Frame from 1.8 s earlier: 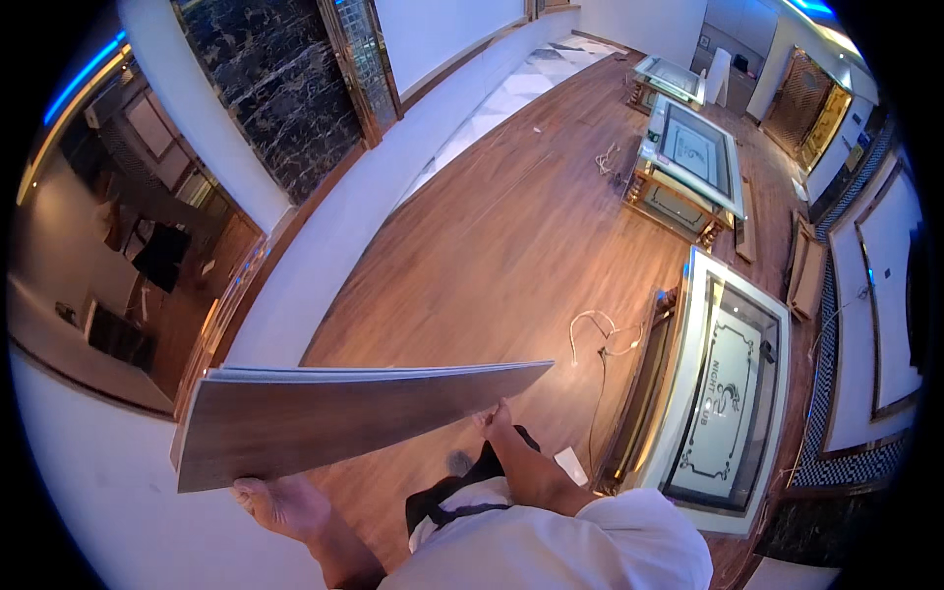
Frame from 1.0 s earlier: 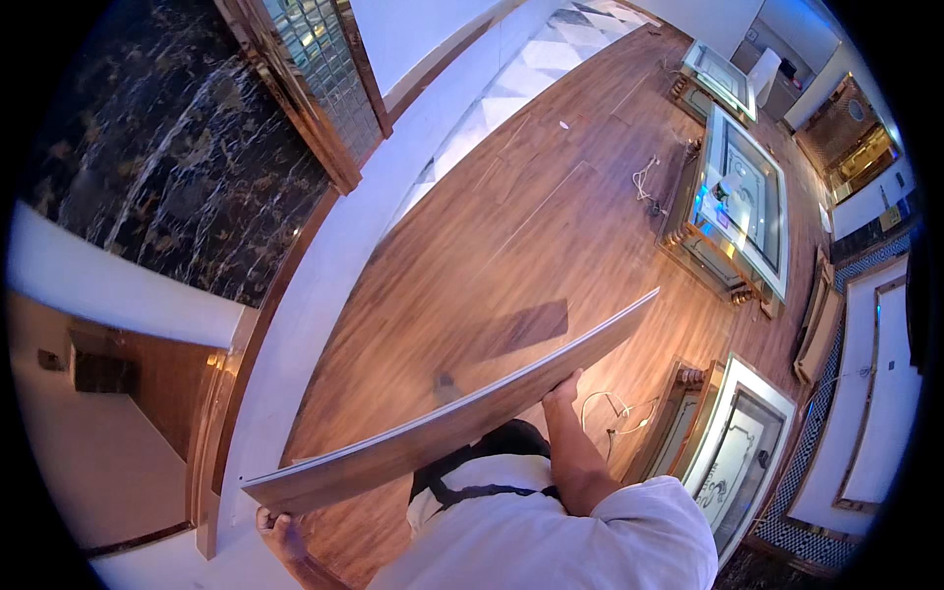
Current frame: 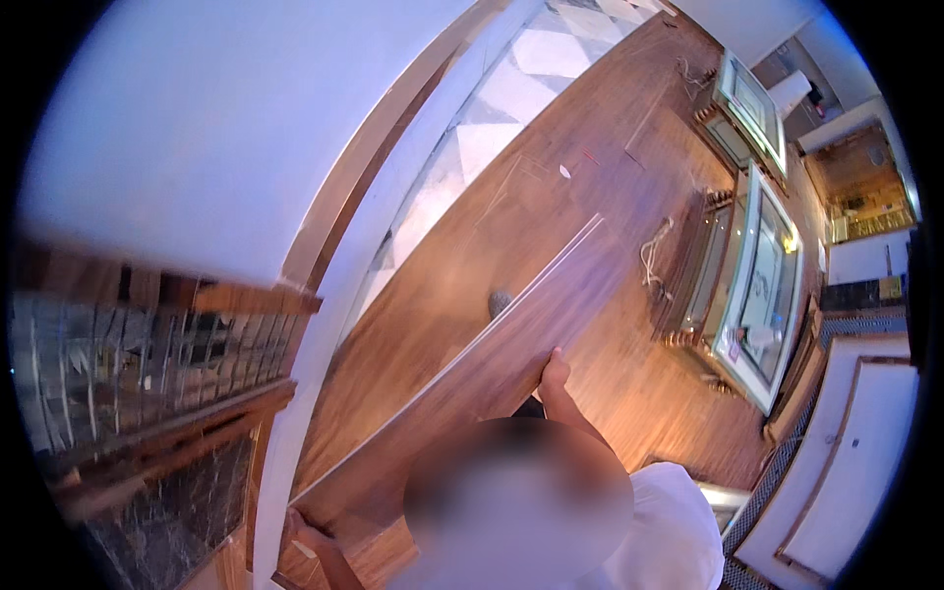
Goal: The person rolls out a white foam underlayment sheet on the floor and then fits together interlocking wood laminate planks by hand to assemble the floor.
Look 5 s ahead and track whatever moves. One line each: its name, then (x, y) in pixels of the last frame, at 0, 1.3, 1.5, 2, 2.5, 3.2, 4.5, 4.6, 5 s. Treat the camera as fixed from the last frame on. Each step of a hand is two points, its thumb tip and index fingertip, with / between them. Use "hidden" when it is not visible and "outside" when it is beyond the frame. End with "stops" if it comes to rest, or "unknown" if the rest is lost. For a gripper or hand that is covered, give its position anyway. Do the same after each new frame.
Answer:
stack of long wood laminate planks: (479, 376) (432, 257) (413, 282) (412, 287) (427, 268) (449, 265) (511, 247) (520, 244) (558, 244)
left hand: (287, 511)/(292, 502) (341, 360)/(342, 355) (347, 356)/(351, 355) (347, 344)/(349, 345) (341, 361)/(344, 358) (354, 379)/(355, 375) (482, 303)/(486, 298) (480, 289)/(482, 287) (476, 227)/(468, 223)
right hand: (556, 346)/(547, 357) (465, 250)/(464, 249) (463, 253)/(463, 254) (477, 246)/(475, 249) (448, 277)/(450, 279) (488, 269)/(487, 273) (542, 288)/(540, 289) (552, 289)/(551, 289) (581, 307)/(579, 310)

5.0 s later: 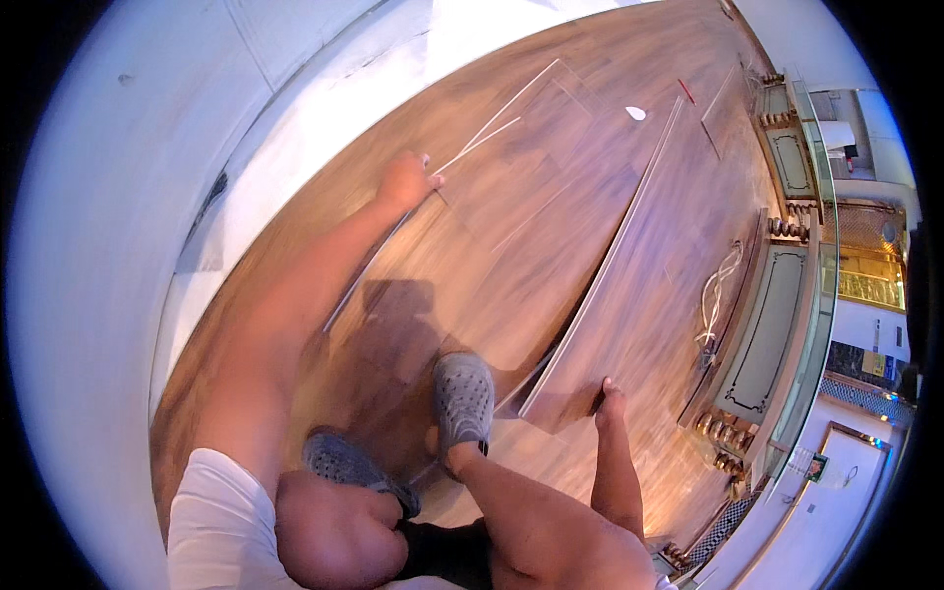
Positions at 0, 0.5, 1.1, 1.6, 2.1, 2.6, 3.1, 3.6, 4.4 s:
stack of long wood laminate planks: (634, 273) (633, 290) (642, 253) stops
small wood laminate offcut: (494, 177) (491, 180) (248, 345) (258, 465) (298, 485) (285, 491) stops
cut wood laminate plank: (450, 243) (450, 243) (462, 255) (475, 231) (436, 228) (298, 247) (251, 304) (199, 323) (220, 326)
left hand: (440, 181)/(424, 167) (444, 163)/(437, 163) (198, 374)/(201, 371) (248, 505)/(250, 506) (289, 521)/(291, 522) (273, 388)/(270, 363) (227, 405)/(227, 393) (187, 435)/(184, 429) (194, 432)/(190, 422)
right hand: (609, 376)/(602, 378) (603, 379)/(605, 388) (541, 285)/(538, 293) (521, 234)/(512, 237) (482, 229)/(480, 232) (347, 257)/(344, 259) (349, 229)/(347, 232) (275, 227)/(280, 233) (276, 236)/(275, 242)

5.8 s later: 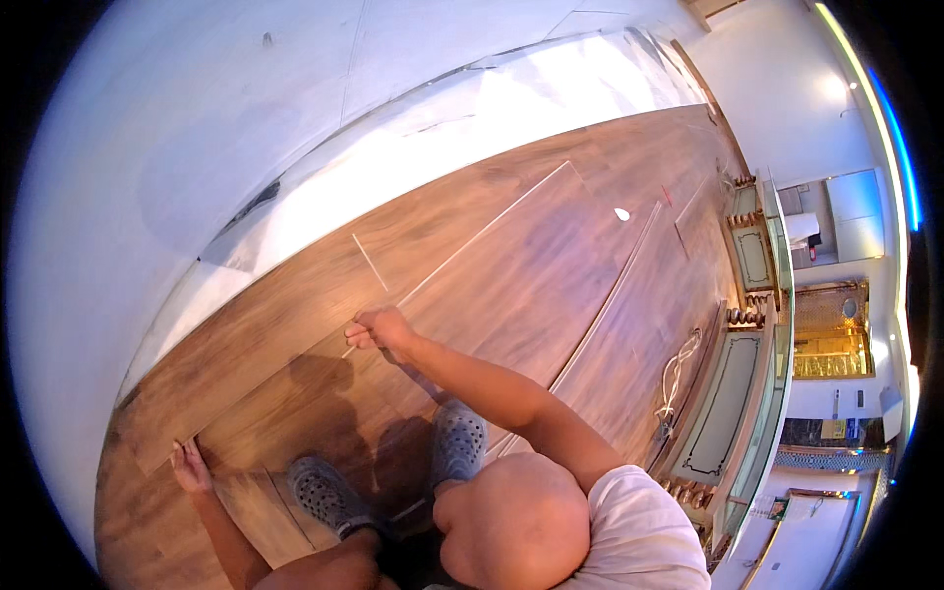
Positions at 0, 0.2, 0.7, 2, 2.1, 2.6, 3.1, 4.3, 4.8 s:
wood laminate plank: (494, 280) (494, 280) (496, 291) (498, 292) (498, 288) (488, 298) (497, 308) (516, 286) (512, 287)
left hand: (175, 446)/(173, 434) (174, 446)/(173, 436) (171, 441)/(173, 430) (174, 440)/(177, 431) (176, 442)/(177, 434) (191, 453)/(189, 445) (190, 447)/(191, 444) (180, 422)/(192, 426) (180, 421)/(192, 426)
right hand: (359, 316)/(356, 324) (373, 351)/(377, 349) (380, 407)/(365, 374) (359, 375)/(360, 360) (357, 378)/(360, 361) (360, 362)/(379, 360) (374, 388)/(393, 381) (401, 334)/(394, 328) (399, 337)/(394, 331)

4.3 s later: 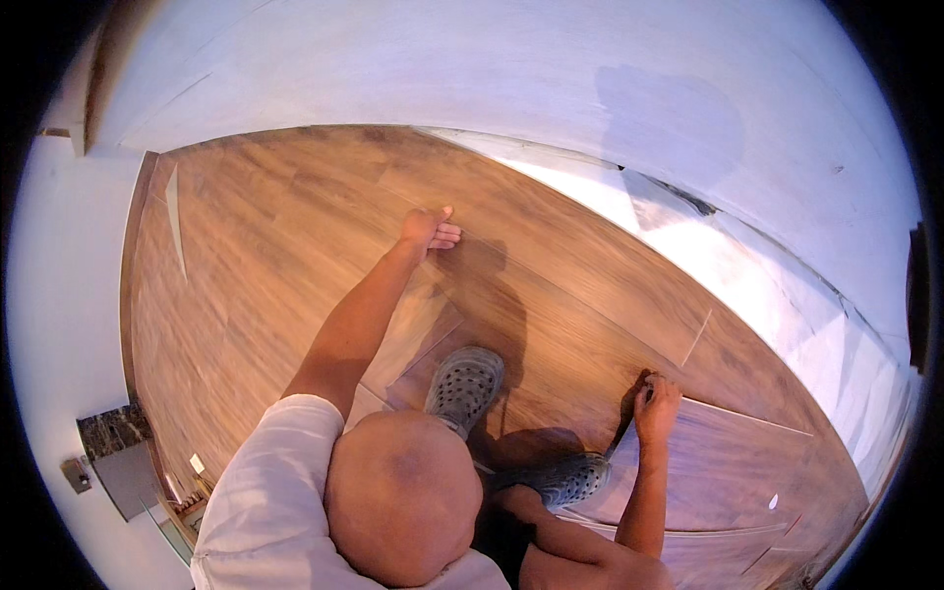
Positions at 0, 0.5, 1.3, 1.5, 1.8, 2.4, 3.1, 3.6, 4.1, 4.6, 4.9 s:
cut wood laminate plank: (568, 251) (566, 254) (565, 255) (566, 255) (566, 254) (576, 253) (574, 259) (561, 251) (558, 250) (571, 257) (614, 277)
left hand: (450, 207)/(450, 219) (451, 207)/(450, 220) (440, 207)/(439, 218) (438, 207)/(436, 218) (436, 206)/(432, 217) (435, 211)/(429, 223) (438, 219)/(445, 228) (452, 218)/(446, 235) (421, 221)/(402, 202) (405, 210)/(386, 179) (476, 240)/(472, 222)
right hand: (645, 390)/(649, 382) (644, 390)/(649, 384) (681, 374)/(685, 366) (679, 372)/(679, 362) (678, 370)/(678, 361) (676, 376)/(678, 365) (678, 376)/(679, 367) (681, 375)/(682, 366) (677, 375)/(678, 369) (671, 369)/(671, 363) (669, 431)/(672, 426)

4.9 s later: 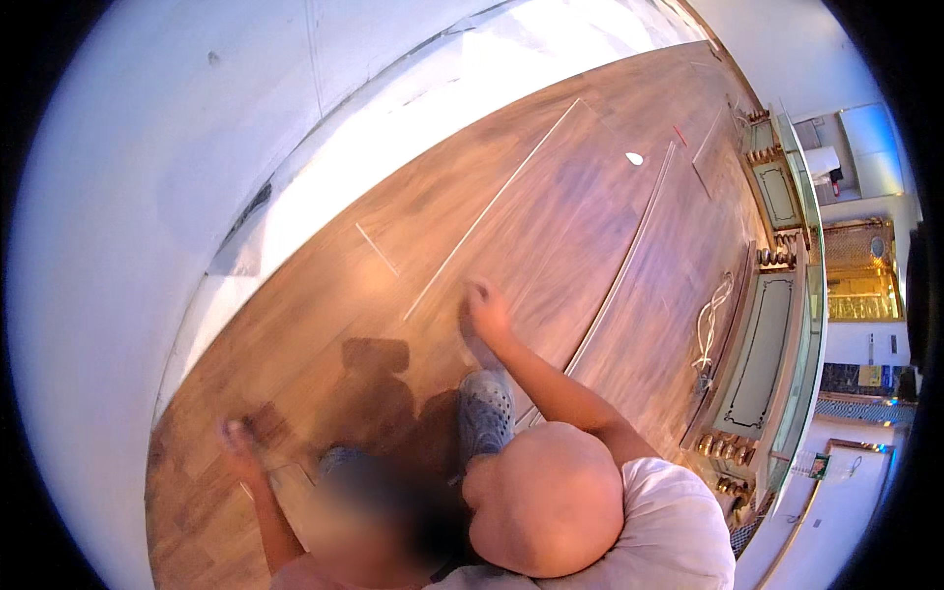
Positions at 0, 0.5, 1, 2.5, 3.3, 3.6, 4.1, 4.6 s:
stack of long wood laminate planks: (637, 280) (637, 280) (637, 280) (637, 280) (619, 352) (620, 343) (610, 307) (602, 260)
wood laminate plank: (519, 221) (511, 236) (535, 213) (635, 416) (650, 395) stops
left hand: (232, 431)/(220, 425) (393, 344)/(385, 317) (398, 335)/(393, 325) (437, 357)/(434, 351) (439, 364)/(435, 359) (431, 361)/(428, 355) (449, 388)/(448, 387) (430, 328)/(430, 326)
right hand: (464, 291)/(461, 284) (502, 332)/(497, 334) (498, 328)/(490, 332) (628, 479)/(615, 492) (544, 452)/(571, 443) (561, 451)/(565, 454) (514, 413)/(504, 426) (568, 428)/(577, 430)

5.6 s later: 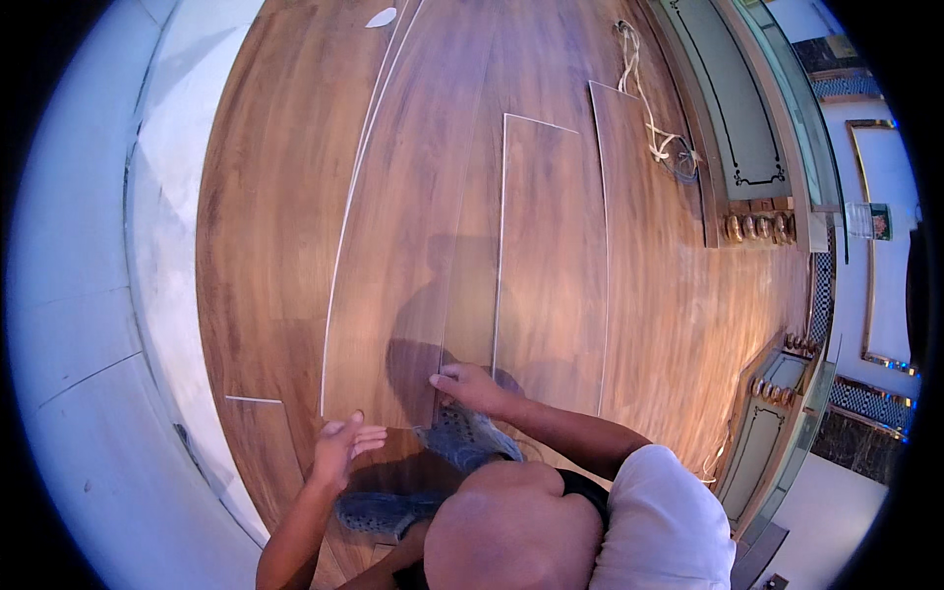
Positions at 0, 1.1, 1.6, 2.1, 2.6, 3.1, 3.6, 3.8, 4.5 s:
stack of long wood laminate planks: (406, 199) (401, 150) (424, 128) (426, 161) stops
long wood laminate plank: (549, 361) (548, 353) (555, 354) (552, 361) (587, 332) (577, 321) (718, 251) (695, 119) (294, 113)
left hand: (356, 412)/(369, 423) (381, 379)/(386, 386) (413, 378)/(420, 386) (355, 420)/(364, 425) (324, 456)/(327, 451) (312, 457)/(318, 454) (308, 462)/(313, 457) (312, 468)/(313, 464) (297, 442)/(269, 425)
right hand: (434, 376)/(438, 390) (566, 370)/(574, 369) (565, 377)/(571, 388) (582, 393)/(588, 405) (603, 400)/(613, 410) (596, 416)/(601, 413) (805, 215)/(782, 202) (836, 88)/(807, 73) outside

